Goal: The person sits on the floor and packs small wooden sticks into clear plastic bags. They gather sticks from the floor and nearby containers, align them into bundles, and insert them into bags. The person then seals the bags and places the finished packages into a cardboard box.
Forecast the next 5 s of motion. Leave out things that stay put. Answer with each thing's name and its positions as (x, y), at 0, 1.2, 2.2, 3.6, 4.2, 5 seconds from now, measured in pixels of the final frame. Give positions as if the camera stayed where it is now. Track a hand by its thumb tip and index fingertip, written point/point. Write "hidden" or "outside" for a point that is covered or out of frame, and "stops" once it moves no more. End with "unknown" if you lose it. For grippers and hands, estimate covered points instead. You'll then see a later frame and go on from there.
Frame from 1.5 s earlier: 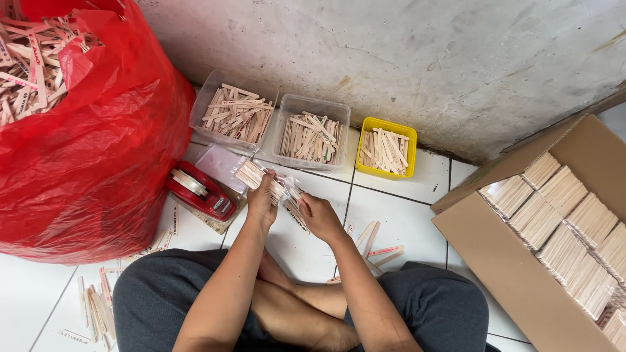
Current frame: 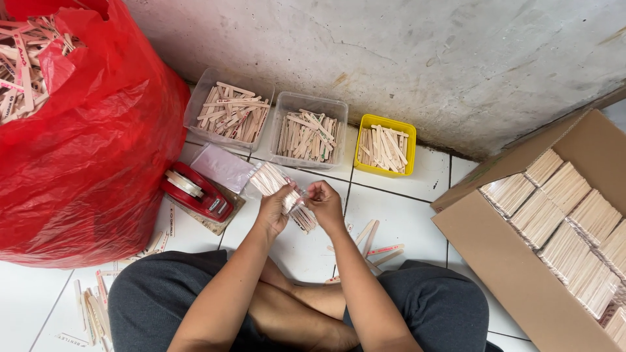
clear plastic bag of wooden sticks: (274, 186) (243, 179) (247, 182) (251, 181) (251, 181) (265, 186)
small bunch of wooden sticks: (304, 218) (291, 203) (306, 188) (306, 193) (287, 196) (291, 198)
left hand: (297, 185)/(291, 181) (259, 167)/(252, 172) (263, 171)/(260, 174) (265, 171)/(262, 174) (267, 172)/(263, 171) (288, 186)/(275, 179)
right hand: (299, 199)/(307, 189) (299, 208)/(301, 201) (308, 188)/(297, 186) (302, 196)/(299, 194) (293, 204)/(291, 202) (302, 211)/(301, 188)

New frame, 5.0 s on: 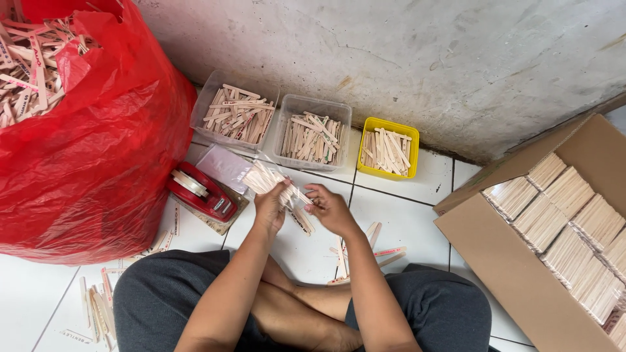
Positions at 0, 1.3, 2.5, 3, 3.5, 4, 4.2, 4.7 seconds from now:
clear plastic bag of wooden sticks: (270, 183) (266, 180) (252, 176) stops
small bunch of wooden sticks: (302, 220) (302, 220) (295, 195) (289, 204) (299, 192) (279, 213) (288, 203) (302, 199)
left hand: (292, 184)/(280, 177) (281, 185)/(270, 182) (273, 171)/(261, 171) (272, 170)/(261, 170) stops
right hand: (306, 208)/(304, 185) (295, 191)/(291, 190) (298, 201)/(292, 204) (292, 209)/(296, 204) (303, 199)/(298, 196) (288, 215)/(289, 215) (288, 211)/(287, 210) (294, 196)/(294, 197)

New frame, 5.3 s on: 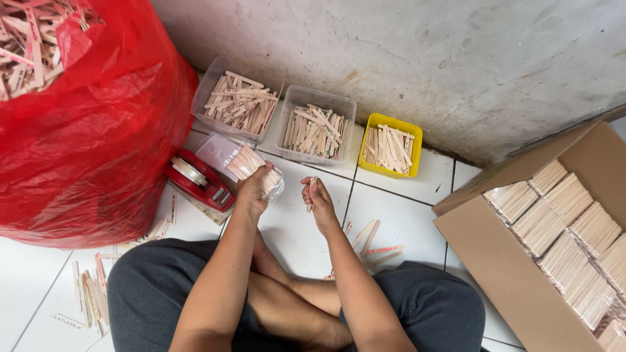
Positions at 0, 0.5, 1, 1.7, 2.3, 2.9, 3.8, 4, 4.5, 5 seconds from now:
clear plastic bag of wooden sticks: (254, 170) (255, 169) (254, 168) (265, 170) (267, 170) (284, 176) (285, 180) (283, 178) (282, 177) (284, 173)
small bunch of wooden sticks: (311, 192) (323, 185) (305, 184) (293, 180) (291, 182) hidden hidden hidden hidden hidden
left hand: (273, 163)/(263, 164) (274, 163)/(263, 163) (274, 163)/(263, 161) (288, 166)/(274, 161) (288, 166)/(274, 161) (313, 187)/(295, 169) (305, 183)/(300, 181) (300, 178)/(296, 178) (293, 173)/(293, 173) (289, 169)/(293, 171)
right hand: (315, 182)/(304, 183) (330, 174)/(318, 191) (310, 178)/(301, 185) (301, 187)/(302, 175) (301, 186)/(302, 176) (311, 203)/(316, 170) (301, 194)/(306, 184) (301, 191)/(303, 180) (300, 189)/(303, 179) (291, 194)/(304, 179)

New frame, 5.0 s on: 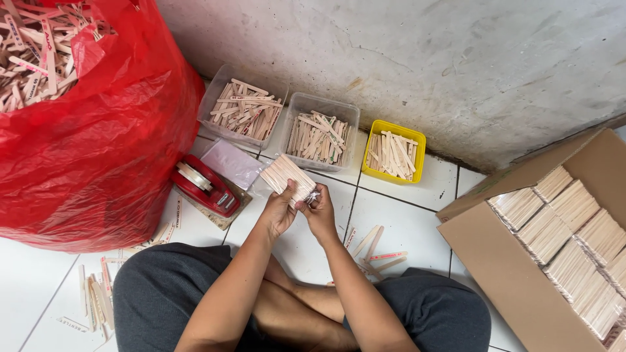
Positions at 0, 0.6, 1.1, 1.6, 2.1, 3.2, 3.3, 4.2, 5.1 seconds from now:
clear plastic bag of wooden sticks: (289, 180) (286, 183) (273, 182) (275, 182) (273, 179) (274, 179) (275, 178) (276, 180) (280, 176)
few printed wooden sticks: hidden hidden hidden hidden hidden (318, 122) (323, 122) (335, 117) (335, 159)
left hand: (294, 176)/(297, 178) (297, 179)/(293, 179) (279, 170)/(272, 180) (279, 169)/(274, 182) (276, 168)/(273, 181) (278, 170)/(275, 180) (277, 170)/(275, 180) (278, 172)/(276, 180) (288, 174)/(291, 177)
right hand: (295, 201)/(309, 186) (310, 190)/(308, 193) (387, 155)/(391, 149) (296, 144)/(298, 144) (282, 144)/(295, 140) (315, 133)/(317, 122) (321, 131)/(322, 124) (327, 122)/(330, 122) (329, 164)/(329, 163)

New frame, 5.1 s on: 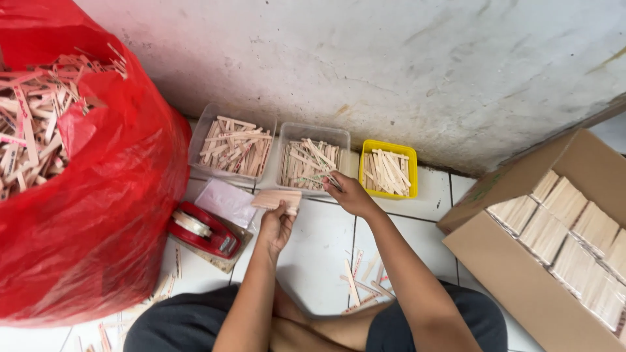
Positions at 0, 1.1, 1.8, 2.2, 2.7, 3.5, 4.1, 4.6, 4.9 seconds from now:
clear plastic bag of wooden sticks: (277, 201) (280, 205) (286, 206) (298, 210) (289, 211) (305, 232) (303, 227) (306, 229) (307, 230)
few printed wooden sticks: (332, 180) (326, 221) (317, 227) (329, 225) (328, 231) (335, 224) (328, 229) (325, 226) (324, 226)
left hand: (285, 199)/(287, 201) (290, 212)/(287, 204) (296, 217)/(290, 209) (314, 225)/(309, 216) (301, 208)/(300, 208) (316, 230)/(310, 207) (312, 226)/(308, 222) (314, 227)/(314, 225) (315, 229)/(316, 225)
right hand: (326, 186)/(326, 185) (332, 228)/(328, 224) (331, 234)/(319, 229) (313, 230)/(319, 230) (310, 240)/(313, 236) (321, 222)/(320, 223) (337, 231)/(334, 230) (335, 222)/(332, 222) (335, 222)/(331, 220)

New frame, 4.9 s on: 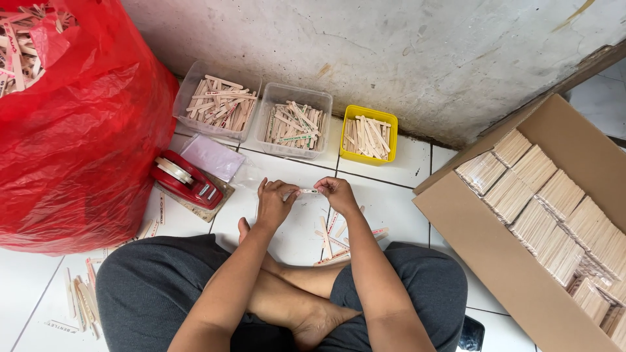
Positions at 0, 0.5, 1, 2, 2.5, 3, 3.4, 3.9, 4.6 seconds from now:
clear plastic bag of wooden sticks: (290, 194) (289, 197) (288, 197) (297, 185) (306, 188) (303, 187) (303, 190) (303, 183) (302, 189)
left hand: (297, 193)/(298, 189) (303, 196)/(304, 192) (291, 200)/(290, 193) (294, 183)/(291, 174) (292, 177)/(292, 178) (302, 182)/(294, 167) (303, 179)/(302, 176) (299, 178)/(300, 176) (293, 171)/(290, 167)
right hand: (317, 188)/(313, 185) (308, 190)/(300, 176) (316, 188)/(321, 182) (311, 180)/(316, 167) (313, 173)/(311, 168) (309, 172)/(307, 171) (301, 181)/(303, 175) (306, 176)/(305, 173) (307, 178)/(311, 180)

